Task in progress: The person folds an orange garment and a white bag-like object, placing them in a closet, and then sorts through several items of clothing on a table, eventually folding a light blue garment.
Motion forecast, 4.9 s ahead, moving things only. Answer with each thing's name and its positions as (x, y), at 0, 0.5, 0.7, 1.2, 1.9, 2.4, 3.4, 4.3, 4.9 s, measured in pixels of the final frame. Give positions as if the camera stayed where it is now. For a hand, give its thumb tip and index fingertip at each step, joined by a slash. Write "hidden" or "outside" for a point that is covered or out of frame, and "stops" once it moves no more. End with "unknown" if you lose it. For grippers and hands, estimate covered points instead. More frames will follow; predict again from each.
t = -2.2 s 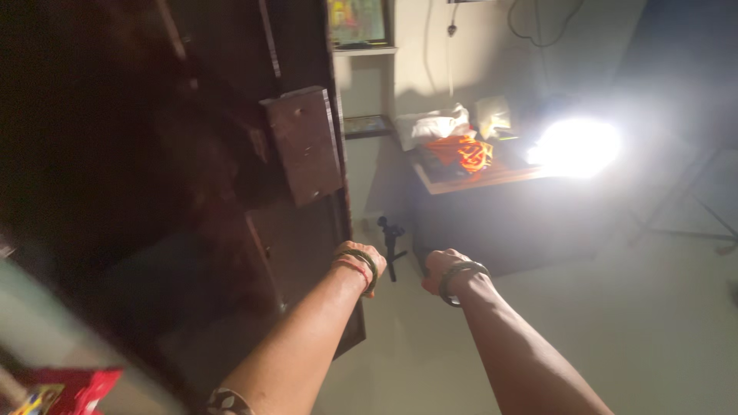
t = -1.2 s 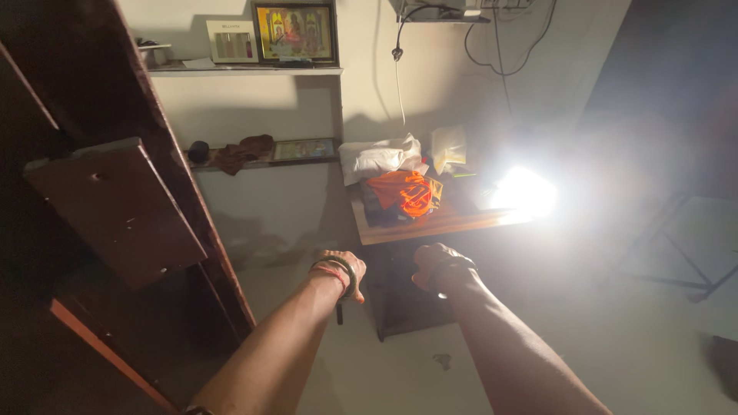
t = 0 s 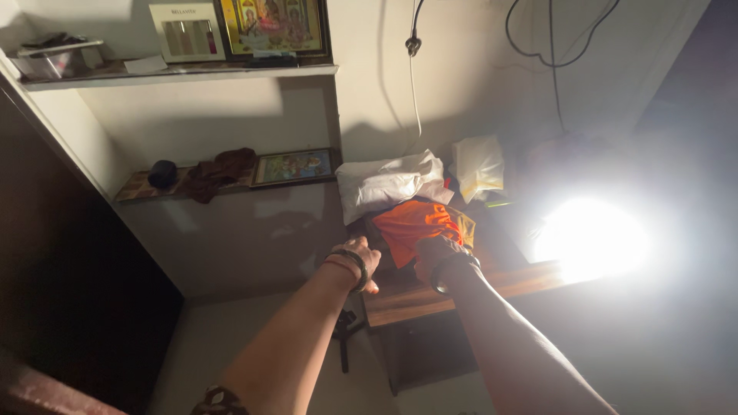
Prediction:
folded clothes stack with orange garment on top: (419, 232) (419, 232) (419, 232) (421, 237) (419, 240) (416, 241) (421, 245) (425, 265) (424, 272)
left hand: (376, 292)/(368, 261) (393, 273)/(388, 243) (403, 262)/(400, 230) (419, 267)/(414, 225) (419, 284)/(417, 223) (410, 268)/(416, 227) (417, 259)/(416, 238) (433, 310)/(417, 262) (422, 262)/(381, 243)
right hand: (423, 269)/(422, 261) (426, 246)/(424, 238) (434, 240)/(432, 235) (432, 247)/(421, 221) (438, 277)/(423, 219) (431, 258)/(421, 224) (439, 258)/(431, 237) (434, 290)/(427, 256) (434, 252)/(468, 238)

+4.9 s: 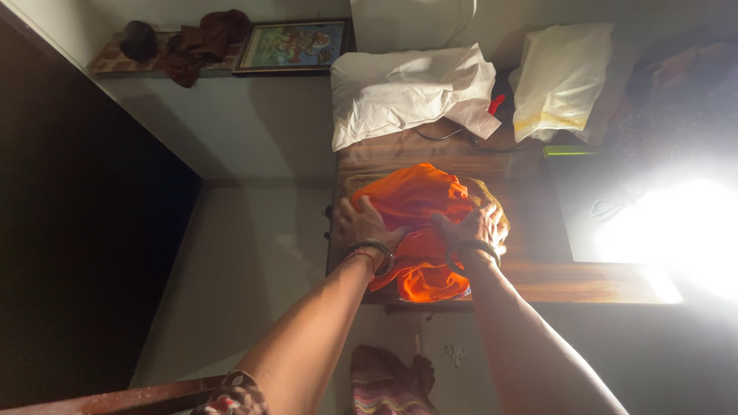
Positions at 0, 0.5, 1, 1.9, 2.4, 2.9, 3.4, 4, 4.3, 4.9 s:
folded clothes stack with orange garment on top: (421, 233) (418, 233) (404, 241) (351, 264) (352, 300) outside outside outside hidden hidden
left hand: (410, 233)/(362, 195) (403, 226)/(349, 226) (377, 225)/(367, 223) (313, 253)/(298, 225) (300, 304)/(272, 264) outside outside unknown
right hand: (433, 220)/(492, 205) (437, 216)/(459, 225) (425, 218)/(440, 230) (377, 246)/(411, 233) (381, 267)/(400, 247) (416, 414)/(397, 353) outside unknown

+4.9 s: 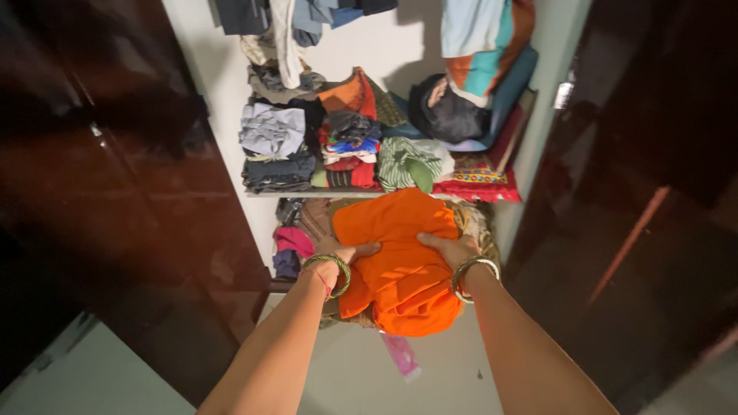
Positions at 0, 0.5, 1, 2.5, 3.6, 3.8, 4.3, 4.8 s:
folded clothes stack with orange garment on top: (398, 259) (377, 201) (346, 173) (283, 120) (275, 115) stops
left hand: (376, 248)/(342, 247) (360, 192)/(334, 187) (329, 168)/(298, 179) (272, 115)/(259, 119) (263, 109)/(245, 107) (264, 111)/(243, 109) (269, 113)/(271, 103) (272, 116)/(273, 108)
right hand: (420, 235)/(442, 243) (393, 179)/(401, 182) (357, 155)/(366, 161) (295, 107)/(305, 116) (290, 110)/(305, 114) (287, 112)/(306, 111) (273, 113)/(275, 100) (273, 113)/(278, 108)

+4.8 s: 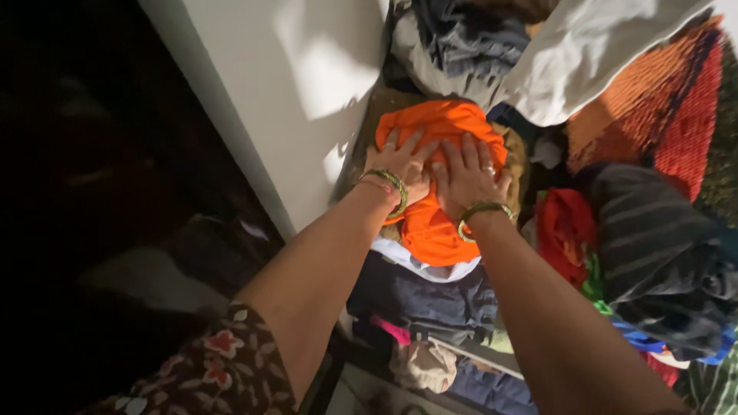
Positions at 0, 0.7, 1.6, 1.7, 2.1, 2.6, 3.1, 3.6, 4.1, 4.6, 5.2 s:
left hand: (432, 173)/(437, 139) (429, 172)/(434, 140) (437, 181)/(440, 150) (456, 193)/(457, 168) (541, 236)/(535, 226) (715, 332)/(703, 309) outside outside outside unknown
right hand: (437, 168)/(447, 141) (438, 168)/(448, 140) (452, 180)/(473, 147) (483, 190)/(505, 160) (622, 257)/(644, 250) outside outside unknown

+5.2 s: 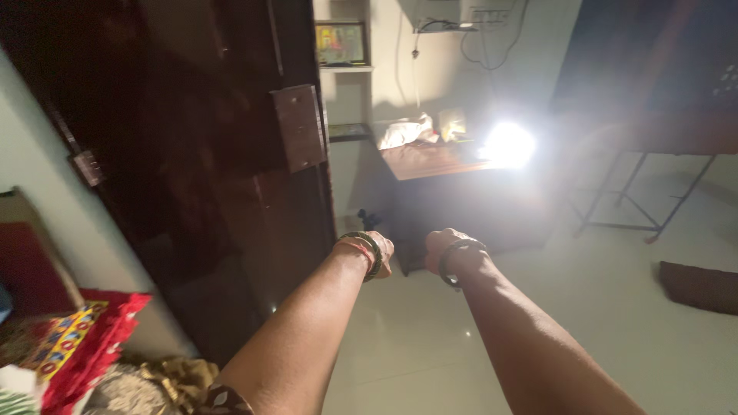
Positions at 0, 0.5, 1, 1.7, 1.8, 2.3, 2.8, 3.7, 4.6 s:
left hand: (377, 266)/(376, 261) (464, 226)/(457, 189) (484, 188)/(486, 157) (458, 164)/(461, 135) (458, 158)/(460, 131) (459, 135)/(455, 109) (431, 124)/(425, 100) (396, 115)/(392, 97) (395, 126)/(387, 115)
right hand: (434, 257)/(436, 257) (480, 216)/(492, 194) (508, 188)/(518, 173) (478, 162)/(489, 148) (477, 158)/(487, 144) (466, 127)/(470, 111) (441, 119)/(439, 104) (414, 111)/(412, 100) (410, 120)/(404, 111)

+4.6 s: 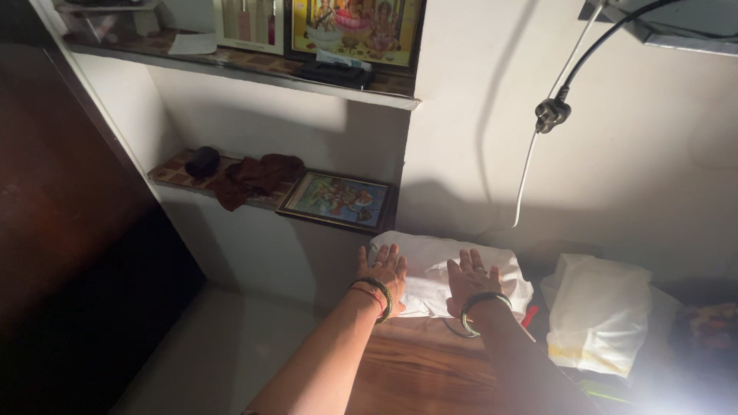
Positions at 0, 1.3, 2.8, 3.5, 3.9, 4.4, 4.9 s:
white bag with red contents: (438, 274) (422, 280) (369, 376) (308, 371) (245, 391) outside outside
left hand: (402, 308)/(401, 255) (407, 302)/(392, 258) (307, 323)/(313, 304) (205, 355)/(206, 340) (175, 378)/(177, 366) outside unknown
right hand: (453, 302)/(453, 260) (443, 268)/(447, 266) (364, 363)/(377, 340) (272, 341)/(306, 323) (131, 352)/(122, 380) outside unknown

